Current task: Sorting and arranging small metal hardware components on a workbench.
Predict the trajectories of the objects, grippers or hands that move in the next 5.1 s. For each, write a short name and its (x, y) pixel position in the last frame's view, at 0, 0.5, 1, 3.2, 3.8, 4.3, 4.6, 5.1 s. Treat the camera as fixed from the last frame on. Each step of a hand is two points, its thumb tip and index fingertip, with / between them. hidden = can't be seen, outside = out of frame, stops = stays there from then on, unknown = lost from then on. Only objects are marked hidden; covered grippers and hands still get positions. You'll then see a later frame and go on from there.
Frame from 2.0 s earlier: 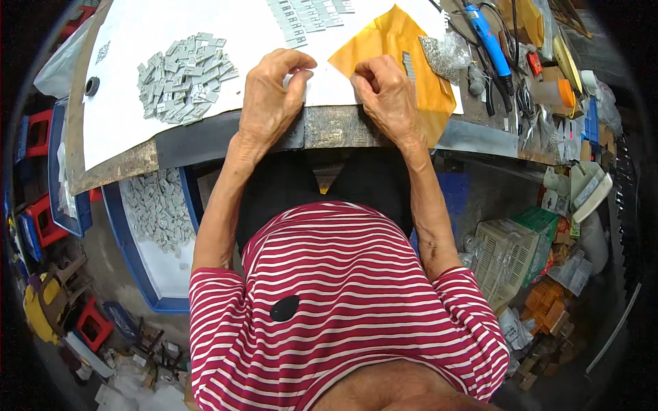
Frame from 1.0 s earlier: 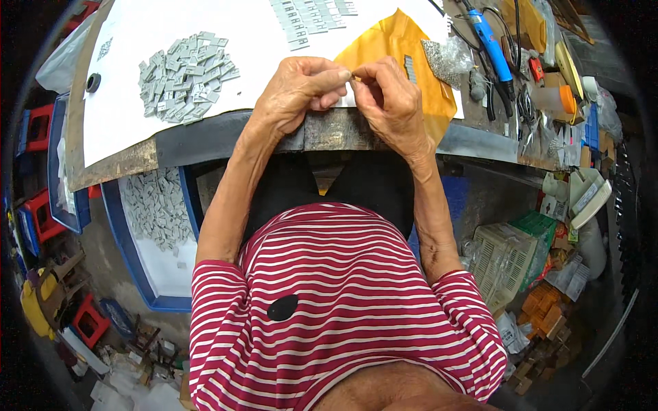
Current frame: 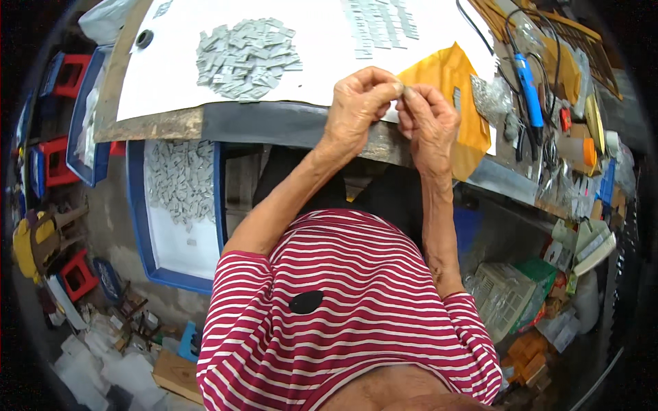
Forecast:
small metal clip: (403, 90) (404, 97) (404, 103) (395, 110) (394, 110) (399, 109) hidden hidden
flat gray rectangular piece: hidden hidden hidden (388, 116) (388, 115) (395, 116) (401, 105) (361, 44)
left hand: (398, 88)/(398, 86) (361, 61)/(363, 63) (285, 31)/(287, 27) (392, 104)/(398, 105) (390, 105)/(396, 106) (394, 111)/(398, 105) (391, 108)/(400, 94) (361, 49)/(360, 40)
right hand: (410, 91)/(403, 94) (413, 94)/(409, 101) (410, 104)/(407, 109) (401, 110)/(398, 115) (399, 111)/(399, 118) (404, 107)/(403, 115) (409, 100)/(408, 108) (416, 91)/(404, 95)

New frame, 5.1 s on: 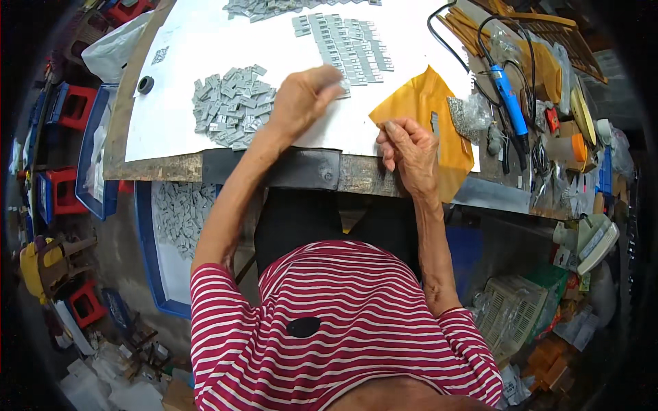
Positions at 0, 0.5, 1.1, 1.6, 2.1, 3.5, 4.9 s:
flat gray rectangular piece: (339, 84) (309, 48) (306, 44) (307, 39) hidden hidden hidden
left hand: (338, 90)/(337, 81) (306, 50)/(301, 44) (303, 48)/(300, 44) (303, 41)/(300, 38) (283, 58)/(284, 52) (349, 124)/(354, 120) (359, 132)/(360, 133)
right hand: (391, 124)/(381, 129) (389, 144)/(381, 144) (388, 149)/(381, 149) (388, 153)/(380, 151) (390, 150)/(383, 149) (442, 113)/(441, 109) (439, 119)/(436, 119)

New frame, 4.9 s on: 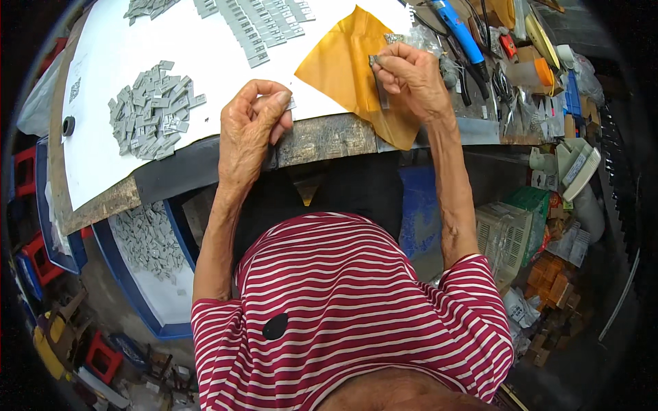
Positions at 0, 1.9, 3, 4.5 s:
flat gray rectangular piece: (289, 104) (300, 115) (305, 110) (216, 25)
small metal clip: (372, 61) (309, 116) (312, 111) hidden
right hand: (382, 59)/(379, 59) (315, 114)/(316, 106) (316, 111)/(318, 100) (302, 107)/(302, 106)

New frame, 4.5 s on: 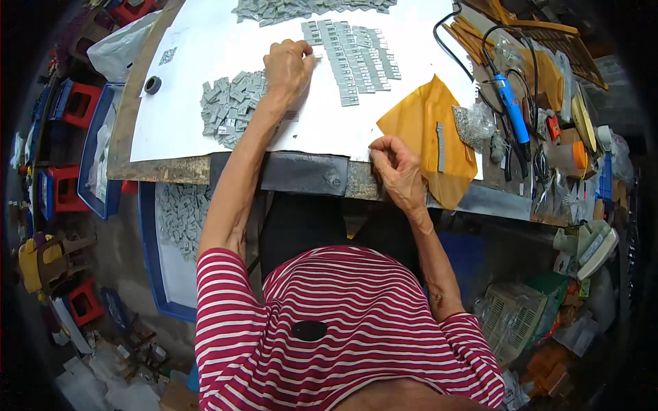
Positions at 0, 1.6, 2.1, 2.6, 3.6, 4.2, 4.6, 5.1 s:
left hand: (312, 58)/(308, 50) (312, 57)/(310, 54) (315, 51)/(312, 47) (314, 50)/(311, 48) (313, 51)/(317, 41) (312, 50)/(315, 42) (312, 49)/(312, 40) (312, 49)/(308, 36)

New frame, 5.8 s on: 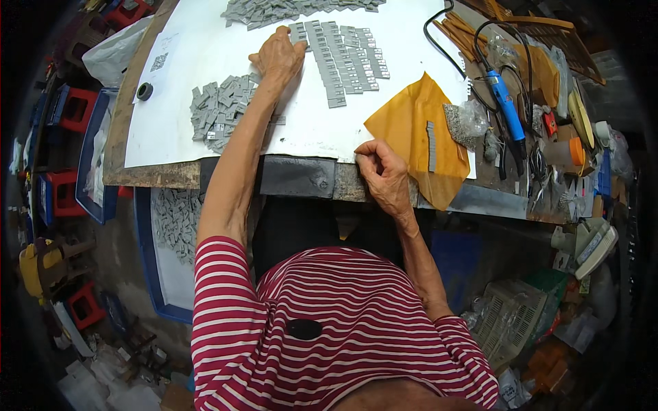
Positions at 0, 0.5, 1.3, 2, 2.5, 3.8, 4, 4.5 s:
left hand: (302, 45)/(288, 32) (299, 46)/(288, 33) (272, 62)/(276, 54) (269, 97)/(265, 94) (304, 97)/(305, 96) (336, 131)/(337, 124) stops
right hand: (360, 159)/(362, 156) (360, 159)/(362, 156) (361, 156)/(362, 154) (360, 154)/(360, 153) (437, 137)/(437, 133) (436, 123)/(436, 120) (438, 123)/(439, 120) (434, 124)/(432, 126)

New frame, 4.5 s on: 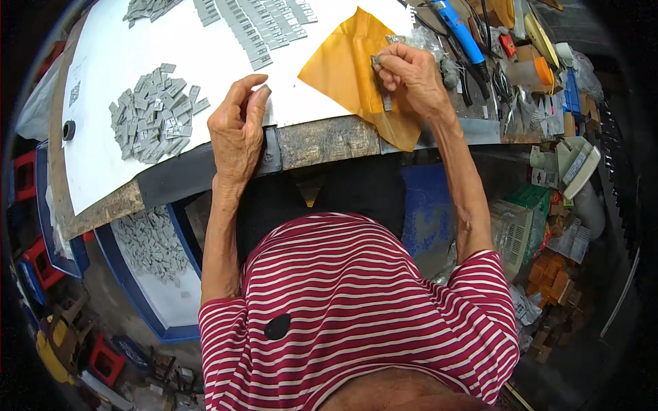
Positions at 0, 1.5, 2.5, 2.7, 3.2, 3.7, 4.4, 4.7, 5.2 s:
flat gray rectangular piece: hidden (276, 95) (275, 93) (278, 94) (267, 84) (243, 58) (218, 32) (218, 33) (219, 26)
small metal clip: (375, 63) (282, 92) (280, 90) hidden hidden hidden hidden hidden hidden
left hand: (265, 92)/(265, 83) (265, 93)/(280, 86) (272, 95)/(278, 87) (280, 103)/(278, 92) (268, 91)/(260, 78) (227, 42)/(222, 35) (221, 35)/(215, 30) (216, 36)/(211, 30) (213, 28)/(211, 25)
right hand: (381, 59)/(379, 62) (286, 92)/(287, 87) (286, 88)/(284, 84) (289, 87)/(289, 84) (292, 79)/(291, 83) (286, 97)/(288, 97) (285, 98)/(286, 97) (287, 114)/(289, 111) (295, 134)/(294, 131)

